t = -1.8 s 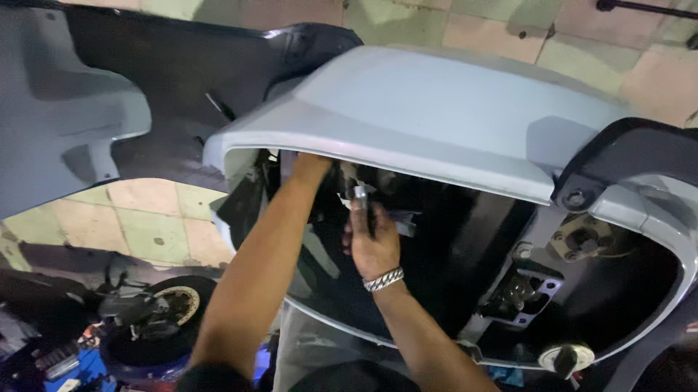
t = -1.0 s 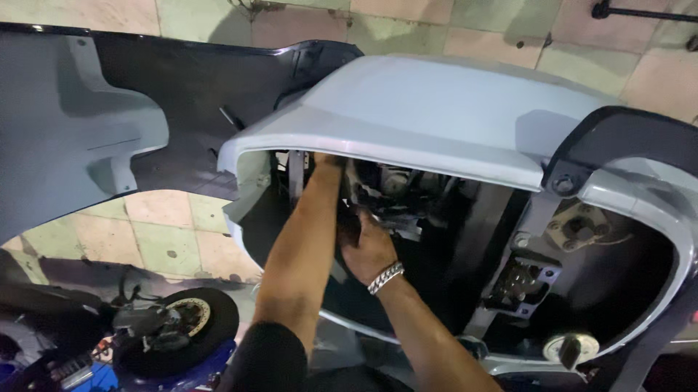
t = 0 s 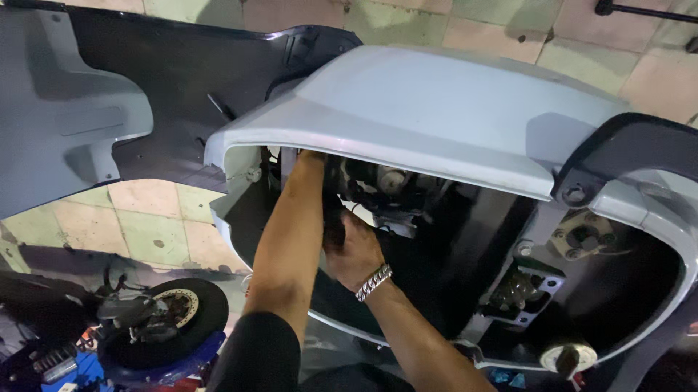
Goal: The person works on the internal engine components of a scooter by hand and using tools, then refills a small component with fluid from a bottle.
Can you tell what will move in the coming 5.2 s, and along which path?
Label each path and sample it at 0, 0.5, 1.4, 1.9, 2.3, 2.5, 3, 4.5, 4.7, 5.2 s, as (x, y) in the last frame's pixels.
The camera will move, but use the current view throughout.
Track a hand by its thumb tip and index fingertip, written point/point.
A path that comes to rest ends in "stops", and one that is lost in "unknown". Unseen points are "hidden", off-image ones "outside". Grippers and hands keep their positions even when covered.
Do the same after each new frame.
left hand: (338, 117)/(333, 108) (342, 117)/(337, 109) (345, 109)/(340, 102) (342, 111)/(337, 105) (345, 107)/(341, 102) (346, 108)/(342, 103) (348, 110)/(344, 106) stops
right hand: (325, 235)/(332, 219) (328, 238)/(340, 211) (406, 235)/(389, 201) (381, 224)/(358, 176) (388, 210)/(360, 173) (390, 207)/(361, 174) (393, 211)/(367, 177) (391, 212)/(365, 179) (396, 210)/(368, 176) (389, 208)/(365, 175)

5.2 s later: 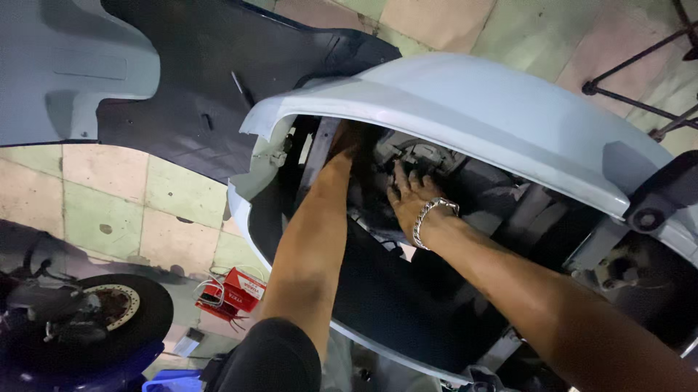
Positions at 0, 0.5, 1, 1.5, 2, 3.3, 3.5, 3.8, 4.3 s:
left hand: (371, 120)/(366, 119) (371, 120)/(365, 120) (372, 120)/(366, 120) (371, 122)/(365, 123) (361, 229)/(370, 221) (374, 151)/(373, 141) (372, 136)/(367, 121) (366, 129)/(353, 120) (366, 141)/(356, 131)
right hand: (412, 218)/(391, 182) (410, 219)/(391, 186) (409, 218)/(389, 184) (407, 216)/(390, 184) (387, 210)/(391, 173) (388, 153)/(397, 132) (386, 152)/(392, 133) (382, 140)/(383, 131) (376, 143)/(383, 136)

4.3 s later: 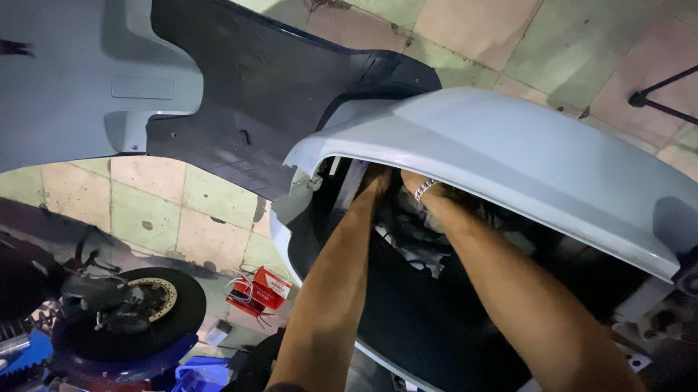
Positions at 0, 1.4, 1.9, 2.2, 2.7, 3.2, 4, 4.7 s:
left hand: (395, 155)/(385, 143) (392, 135)/(388, 133) (383, 129)/(378, 128) (381, 130)/(377, 129) (379, 133)/(374, 132) (378, 135)/(374, 134) (383, 156)/(378, 155) (382, 158)/(378, 155)
right hand: (406, 159)/(413, 151) (429, 162)/(437, 152) (427, 160)/(432, 154) (421, 152)/(422, 146) (423, 148)/(422, 141) (425, 142)/(422, 135) (388, 165)/(399, 163) (363, 158)/(370, 146)

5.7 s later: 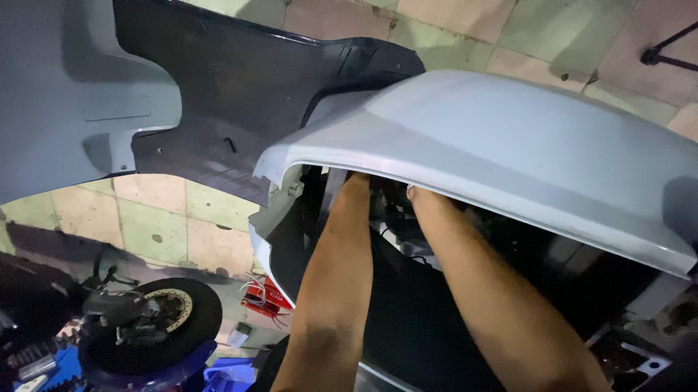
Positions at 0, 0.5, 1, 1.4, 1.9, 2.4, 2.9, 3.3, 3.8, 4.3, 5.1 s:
silver tubular socket wrench: hidden hidden hidden hidden hidden hidden hidden (371, 211) (251, 143) (274, 147) (274, 147)
slim black tool with metal tip: hidden hidden hidden hidden hidden hidden hidden (351, 249) (238, 132) (218, 155) (218, 155)
left hand: (380, 129)/(377, 129) (382, 129)/(379, 130) (384, 128)/(381, 129) (384, 132)/(381, 132) (390, 140)/(387, 140) (392, 145)/(389, 145) (404, 133)/(400, 134) (376, 252)/(364, 243) (261, 139)/(231, 127) (234, 183)/(218, 164) (351, 279)/(345, 264)
right hand: (411, 142)/(423, 128) (415, 139)/(428, 123) (429, 146)/(441, 126) (414, 151)/(426, 130) (425, 152)/(436, 128) (408, 157)/(418, 132) (416, 163)/(424, 137) (377, 299)/(381, 275) (404, 237)/(403, 207) (395, 143)/(397, 135) (364, 131)/(366, 120)

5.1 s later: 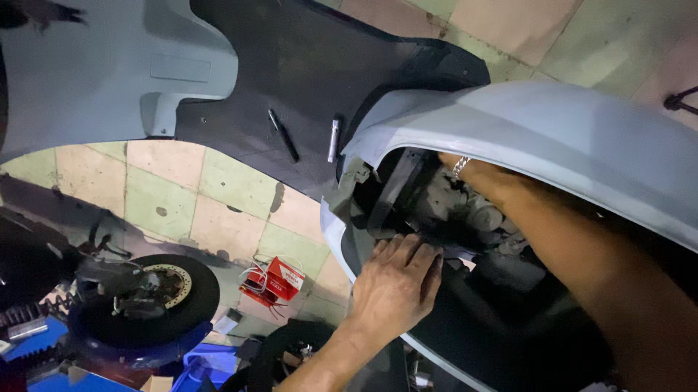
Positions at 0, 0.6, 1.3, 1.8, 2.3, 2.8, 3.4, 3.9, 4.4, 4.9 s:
left hand: (439, 265)/(433, 249) (437, 262)/(427, 240) (417, 141)/(432, 145) (417, 146)/(432, 149) (419, 141)/(431, 145) (420, 126)/(428, 130) (425, 124)/(428, 129) (429, 119)/(430, 124) (428, 107)/(427, 112) (430, 123)/(425, 129)
right hand: (434, 128)/(433, 118) (428, 138)/(427, 126) (452, 146)/(451, 133) (449, 152)/(447, 139) (451, 152)/(457, 135) (448, 142)/(451, 133) (450, 165)/(455, 155) (451, 166)/(448, 147) (451, 154)/(454, 142) (456, 147)/(459, 138)

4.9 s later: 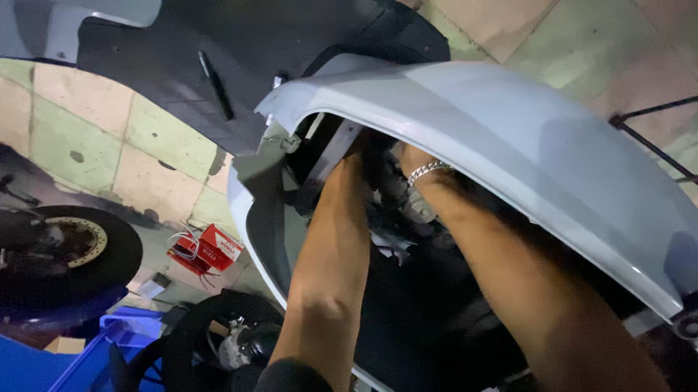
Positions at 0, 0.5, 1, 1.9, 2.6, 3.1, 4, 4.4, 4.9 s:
short black rubber hose: hidden hidden hidden hidden outside outside outside (472, 352) (465, 289)
left hand: (381, 104)/(378, 110) (390, 91)/(382, 96) (396, 91)/(385, 96) outside outside outside outside outside/(319, 369) (283, 370)/(288, 343)
right hand: (405, 135)/(410, 126) (398, 131)/(404, 112) (401, 115)/(408, 108) outside outside outside outside (434, 356)/(431, 357) (425, 291)/(410, 296)

